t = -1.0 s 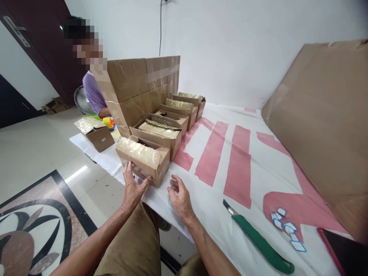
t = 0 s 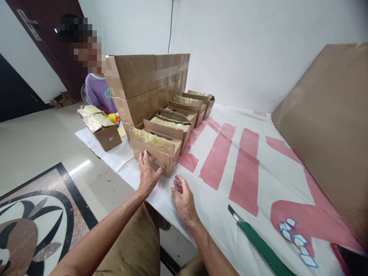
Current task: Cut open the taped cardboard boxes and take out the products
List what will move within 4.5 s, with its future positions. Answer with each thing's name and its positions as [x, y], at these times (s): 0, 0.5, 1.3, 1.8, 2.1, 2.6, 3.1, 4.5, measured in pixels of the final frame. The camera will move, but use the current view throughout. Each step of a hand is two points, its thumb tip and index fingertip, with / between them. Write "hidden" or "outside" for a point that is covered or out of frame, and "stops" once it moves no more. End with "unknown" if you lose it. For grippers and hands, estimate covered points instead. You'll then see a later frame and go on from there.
opened cardboard box with taped flaps: [155, 150] [165, 140] [168, 134] stops
taped cardboard box: [103, 132] [103, 132] [103, 132] [103, 132] [124, 143] [163, 176] [191, 200] [191, 197]
left hand: [163, 166]/[146, 149] [173, 153]/[157, 139] [170, 153]/[161, 137] [109, 146]/[101, 132] [101, 132]/[96, 125] [128, 175]/[130, 158] [159, 177]/[160, 162] [159, 188]/[166, 169]
right hand: [173, 187]/[174, 176] [174, 188]/[174, 177] [174, 188]/[174, 177] [164, 176]/[166, 171] [136, 143]/[141, 138] [193, 169]/[189, 162] [228, 197]/[227, 183] unknown

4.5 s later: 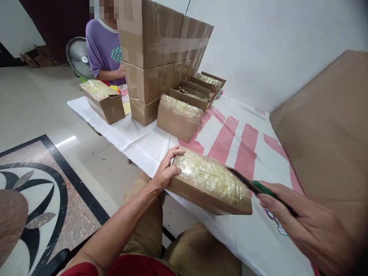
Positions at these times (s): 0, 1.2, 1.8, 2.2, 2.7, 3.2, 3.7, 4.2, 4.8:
taped cardboard box: [209, 182] [204, 186] [204, 184] [205, 183] [202, 183] [211, 189] [202, 181] [212, 189] [214, 187]
green utility knife: hidden [200, 164] [205, 167] [252, 184] [299, 213] [258, 228] stops
red and clear rice cracker bag: hidden hidden hidden hidden hidden [216, 187] [216, 187] [226, 192] [224, 193]
left hand: [177, 172]/[184, 154] [177, 172]/[183, 155] [178, 172]/[183, 155] [175, 172]/[182, 155] [177, 166]/[176, 149] [179, 184]/[172, 181] [182, 175]/[174, 173] [179, 178]/[178, 176] [180, 179]/[180, 175]

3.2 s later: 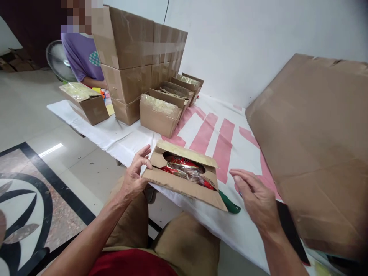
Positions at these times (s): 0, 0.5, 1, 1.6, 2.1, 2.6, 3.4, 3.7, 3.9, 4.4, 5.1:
taped cardboard box: [185, 174] [179, 168] [187, 174] [189, 173] [192, 147] [199, 143] stops
red and clear rice cracker bag: [187, 170] [187, 170] [190, 171] [190, 173] [292, 146] [181, 182] hidden hidden [240, 172] [130, 149] [139, 122]
left hand: [154, 170]/[150, 170] [157, 162]/[151, 162] [157, 166]/[155, 165] [158, 168]/[158, 164] [169, 149]/[171, 142] [148, 154]/[165, 150] [179, 165]/[174, 110] [176, 165]/[177, 109] [163, 156]/[164, 111] [113, 155]/[123, 136] [129, 126]/[127, 118]
right hand: [233, 176]/[226, 174] [196, 167]/[189, 164] [212, 150]/[207, 157] [209, 163]/[206, 166] [335, 180]/[327, 164] [234, 222]/[222, 219] [282, 180]/[259, 156] [273, 170]/[270, 152] [242, 186]/[239, 152] [156, 158]/[160, 145] [154, 141]/[162, 133]

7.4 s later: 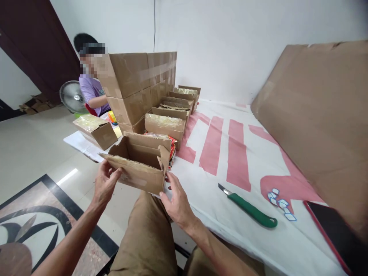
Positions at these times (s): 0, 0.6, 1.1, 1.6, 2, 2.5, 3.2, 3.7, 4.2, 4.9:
taped cardboard box: [139, 163] [142, 162] [149, 154] [149, 152] [154, 145] [160, 139] [167, 128] stops
taped cardboard box: [95, 131] [95, 131] [95, 131] [95, 131] [95, 131] [95, 131] [95, 131] [95, 131] [95, 131] [130, 150]
red and clear rice cracker bag: [168, 143] [163, 139] [170, 133] [179, 135] [179, 135] [179, 135] hidden hidden hidden hidden
left hand: [122, 165]/[116, 157] [147, 189]/[127, 173] [156, 175]/[137, 161] [159, 176]/[140, 161] [163, 167]/[145, 152] [168, 158]/[151, 144] [173, 147]/[159, 135] [166, 163]/[167, 148] [105, 148]/[96, 141] [98, 153]/[100, 151]
right hand: [162, 194]/[163, 173] [168, 151]/[171, 149] [169, 147]/[169, 143] [179, 159]/[179, 157] [181, 162]/[179, 157] [181, 163]/[179, 157] [182, 164]/[180, 158] [181, 162]/[180, 157] [164, 161]/[167, 152] [136, 161]/[138, 135]

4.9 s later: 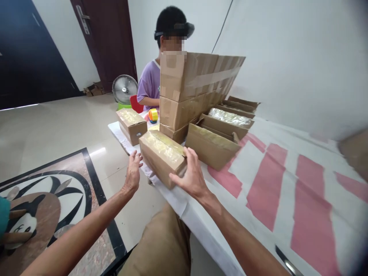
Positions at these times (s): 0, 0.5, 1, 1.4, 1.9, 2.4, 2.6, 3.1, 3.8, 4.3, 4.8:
taped cardboard box: [163, 157] [258, 256] [278, 268] [283, 274] [279, 271] [261, 260] [265, 262] [269, 260] [277, 265] [290, 275] outside
green utility knife: [287, 262] [287, 262] outside outside outside [262, 234] [265, 235] [279, 247] outside outside outside
left hand: [137, 154]/[137, 150] [217, 208]/[209, 186] [220, 208]/[214, 186] [222, 221]/[224, 186] [227, 230]/[227, 191] [231, 231]/[225, 190] [229, 231]/[224, 189] [227, 229]/[224, 190] [223, 226]/[223, 192] [231, 241]/[221, 214] [235, 243]/[228, 229]
right hand: [171, 175]/[181, 148] outside/[315, 254] outside outside unknown

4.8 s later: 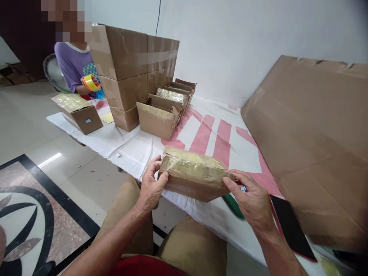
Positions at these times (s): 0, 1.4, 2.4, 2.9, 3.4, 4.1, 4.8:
taped cardboard box: [194, 175] [192, 173] [195, 174] [203, 179] [195, 179] [193, 160] [193, 160]
purple tissue pack: hidden [184, 167] [188, 168] [192, 174] [192, 170] [200, 173] [216, 179]
left hand: [167, 171]/[165, 166] [167, 169]/[161, 171] [165, 172]/[163, 170] [180, 181]/[171, 148] [171, 181]/[166, 145] [171, 161]/[161, 136] [191, 196]/[184, 139]
right hand: [227, 176]/[225, 178] [194, 160]/[188, 154] [195, 160]/[191, 162] [197, 166]/[194, 170] [201, 158]/[199, 163] unknown

